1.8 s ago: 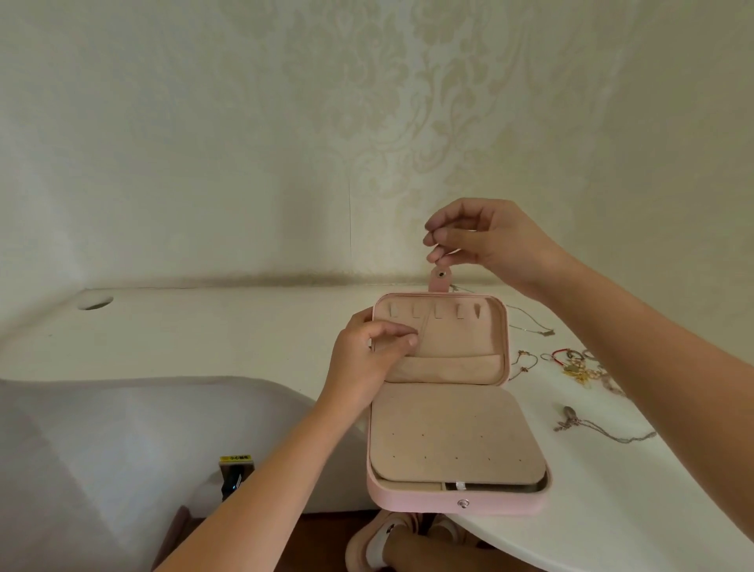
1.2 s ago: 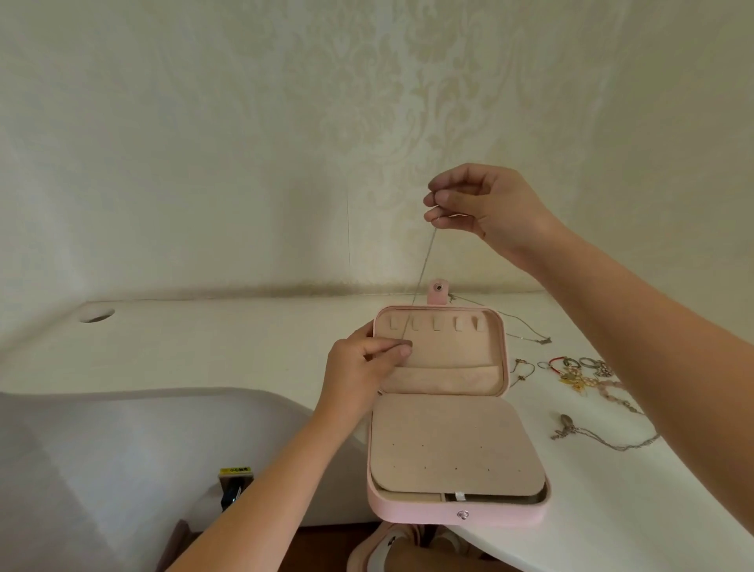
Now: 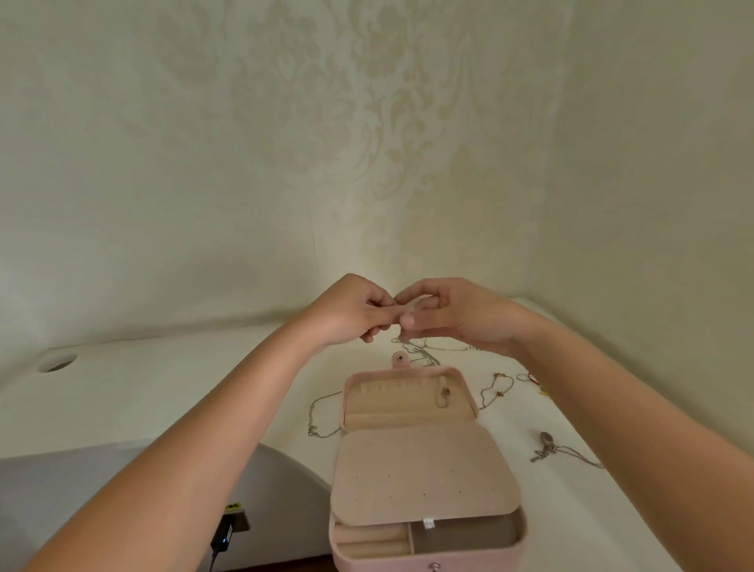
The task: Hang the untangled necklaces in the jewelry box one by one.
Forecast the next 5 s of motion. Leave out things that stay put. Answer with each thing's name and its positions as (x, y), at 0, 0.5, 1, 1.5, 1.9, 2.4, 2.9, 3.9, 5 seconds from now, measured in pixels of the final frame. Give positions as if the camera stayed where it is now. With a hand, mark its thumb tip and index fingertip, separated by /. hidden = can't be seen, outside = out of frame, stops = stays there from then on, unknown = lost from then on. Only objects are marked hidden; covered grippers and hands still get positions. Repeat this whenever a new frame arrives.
pink jewelry box: (423, 469) (423, 469) (423, 469) (418, 460) (415, 460) (416, 458) (416, 458) (412, 455) (383, 399)
thin silver necklace with round pendant: (431, 351) (414, 351) (376, 342) (352, 337) (355, 361) (354, 386) (358, 379) (339, 376) (315, 346)
left hand: (413, 307)/(395, 326) (378, 290)/(381, 311) (381, 402)/(365, 402) (381, 398)/(357, 400) (376, 397)/(352, 399) (375, 402)/(347, 403) (374, 400)/(347, 401) (372, 398)/(347, 403) (336, 358)/(322, 375)
right hand: (402, 326)/(392, 309) (379, 291)/(375, 315) (364, 264)/(354, 285) (332, 282)/(338, 303) (335, 290)/(341, 308) (346, 341)/(354, 355) (340, 337)/(328, 333) (345, 340)/(348, 340) (488, 317)/(470, 312)

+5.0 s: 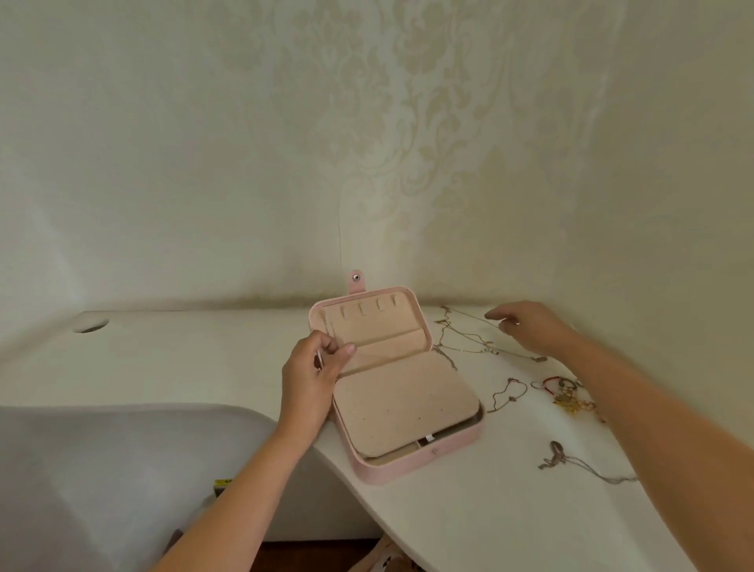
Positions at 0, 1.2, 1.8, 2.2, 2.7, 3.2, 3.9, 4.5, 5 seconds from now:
pink jewelry box: (395, 387) (408, 393) (412, 395) (418, 399) (415, 400) (418, 402) (424, 404) stops
thin necklace with small bar pendant: (497, 329) (502, 303) (440, 226) (386, 258) (362, 274) (351, 257) (363, 253) (366, 285) (372, 288)
left hand: (352, 345)/(337, 360) (364, 355)/(349, 363) (370, 357)/(352, 365) (379, 361)/(356, 363) (367, 357)/(352, 366) (382, 369)/(357, 367) stops
right hand: (504, 321)/(487, 315) (463, 247)/(449, 247) (412, 131)/(389, 122) (389, 183)/(348, 183) (337, 215)/(372, 232) (337, 152)/(324, 154) (347, 139)/(332, 137) (353, 194)/(339, 188) (348, 205)/(339, 198)

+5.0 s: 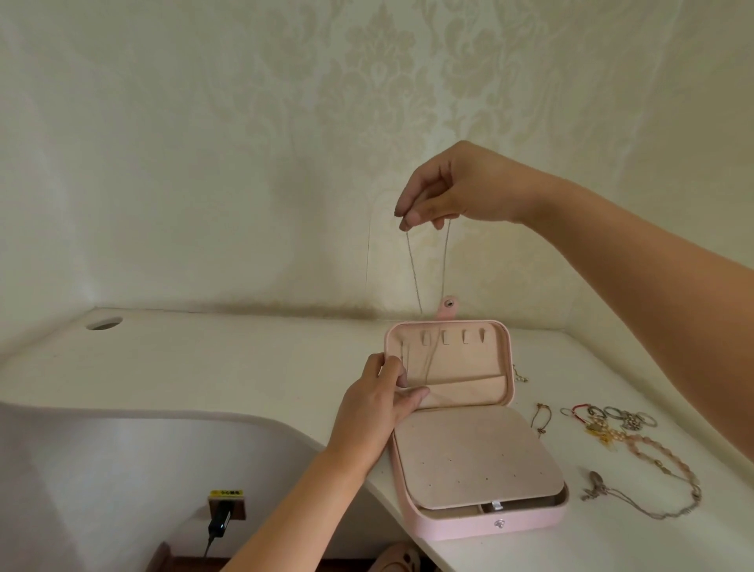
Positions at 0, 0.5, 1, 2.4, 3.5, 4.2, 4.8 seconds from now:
pink jewelry box: (470, 432) (470, 431) (471, 430) (475, 432) (474, 449) (471, 468) (493, 470)
thin necklace with small bar pendant: (429, 308) (420, 339) (413, 361) (428, 364) stops
left hand: (426, 388)/(398, 385) (426, 387)/(399, 381) (425, 387)/(399, 383) (442, 378)/(423, 384) (443, 370)/(412, 392) (443, 386)/(413, 411) (452, 393)/(427, 420)
right hand: (409, 223)/(400, 215) (401, 293)/(397, 284) (401, 331)/(397, 333) (622, 379)/(607, 374) (684, 444)/(648, 433) (618, 486)/(620, 486) (645, 493)/(625, 486)

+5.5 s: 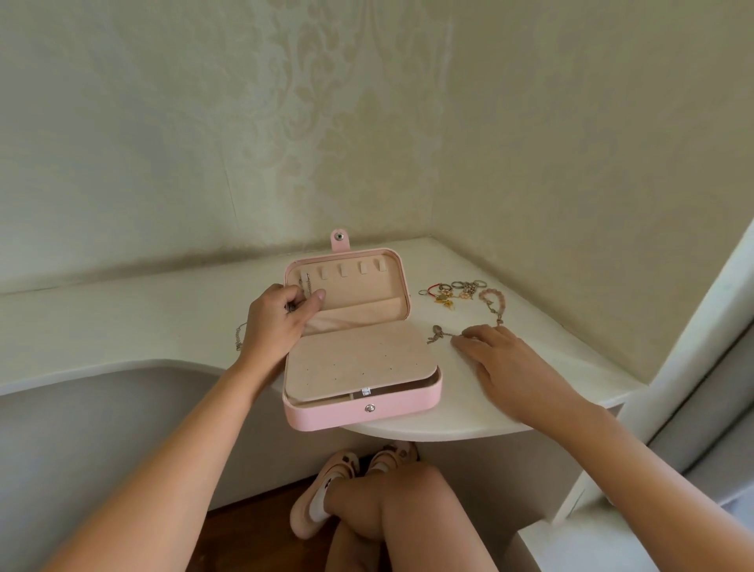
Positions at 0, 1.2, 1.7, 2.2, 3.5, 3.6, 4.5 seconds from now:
chain necklace with dark oval pendant: (450, 335) (446, 349) (450, 362) (469, 374) (489, 336) (493, 341) (506, 366)
right hand: (475, 352)/(449, 327) (463, 394)/(441, 391) (461, 368)/(446, 358) (458, 346)/(440, 350) (540, 361)/(494, 351) (549, 375)/(496, 374) (553, 427)/(542, 377)

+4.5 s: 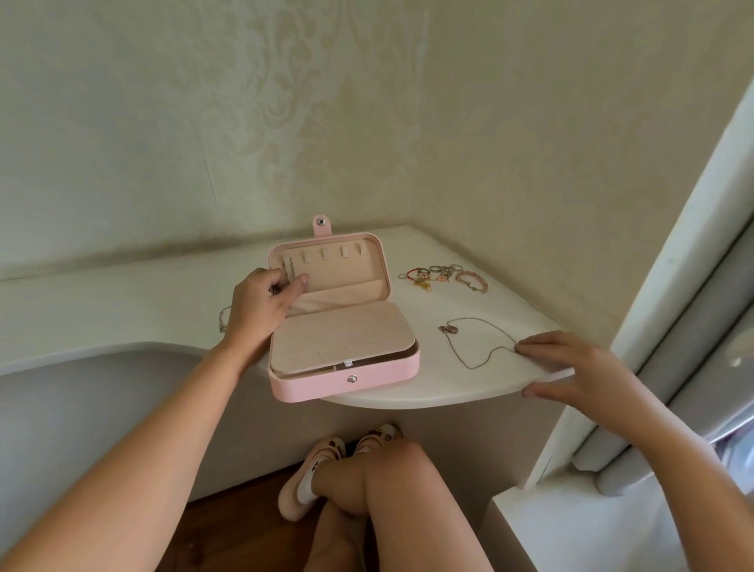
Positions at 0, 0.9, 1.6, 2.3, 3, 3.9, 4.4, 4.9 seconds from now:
pink jewelry box: (339, 320) (342, 320) (346, 321) (347, 322) (347, 321) (352, 333) stops
chain necklace with dark oval pendant: (478, 342) (468, 298) (330, 185) (320, 226) (311, 242) (327, 279) (334, 291) (333, 298)
left hand: (303, 278)/(277, 302) (302, 279)/(282, 300) (313, 285)/(282, 297) (312, 285)/(283, 295) (314, 283)/(283, 294) (307, 269)/(318, 267) (316, 261)/(315, 279) (316, 259)/(312, 267)
right hand: (519, 394)/(509, 348) (456, 244)/(466, 261) (297, 120)/(303, 133) (277, 150)/(300, 162) (285, 190)/(306, 201) (306, 261)/(314, 261) (331, 283)/(327, 279) (332, 306)/(333, 309)

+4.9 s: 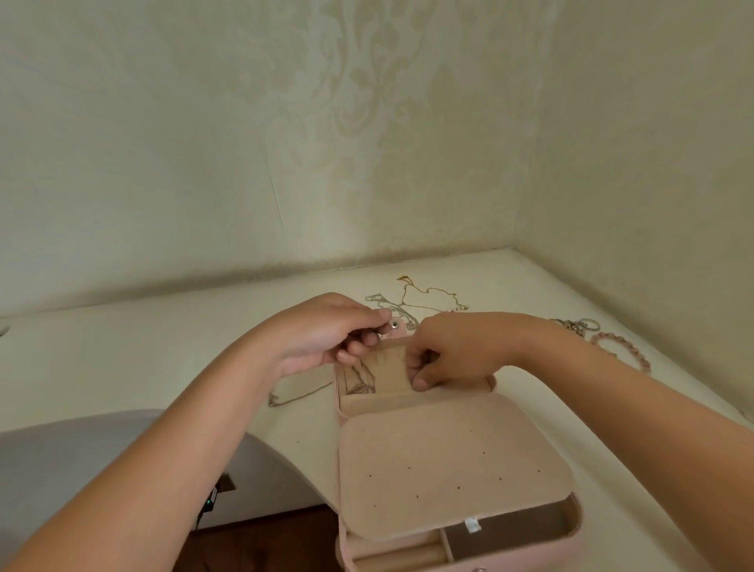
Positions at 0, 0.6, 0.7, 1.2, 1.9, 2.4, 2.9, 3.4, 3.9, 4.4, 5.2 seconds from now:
chain necklace with dark oval pendant: (412, 372) (437, 359) (438, 359) (448, 339) (416, 362) (420, 317) (425, 312) (458, 346) (440, 344) (438, 346) (444, 328)
left hand: (391, 319)/(386, 335) (388, 317)/(411, 326) (395, 314)/(417, 323) (450, 370)/(453, 366) (421, 322)/(427, 333) (390, 317)/(400, 330) (368, 324)/(375, 332) (390, 292)/(402, 290) (463, 314)/(454, 323) (441, 303)/(442, 307) (428, 301)/(413, 309)
right hand: (410, 383)/(412, 387) (448, 322)/(441, 319) (448, 315)/(447, 311) (452, 297)/(450, 285) (434, 334)/(432, 341) (508, 309)/(497, 317) (548, 297)/(542, 293) (508, 277)/(500, 271) (457, 313)/(456, 307) (421, 326)/(429, 297) (434, 297)/(431, 292)

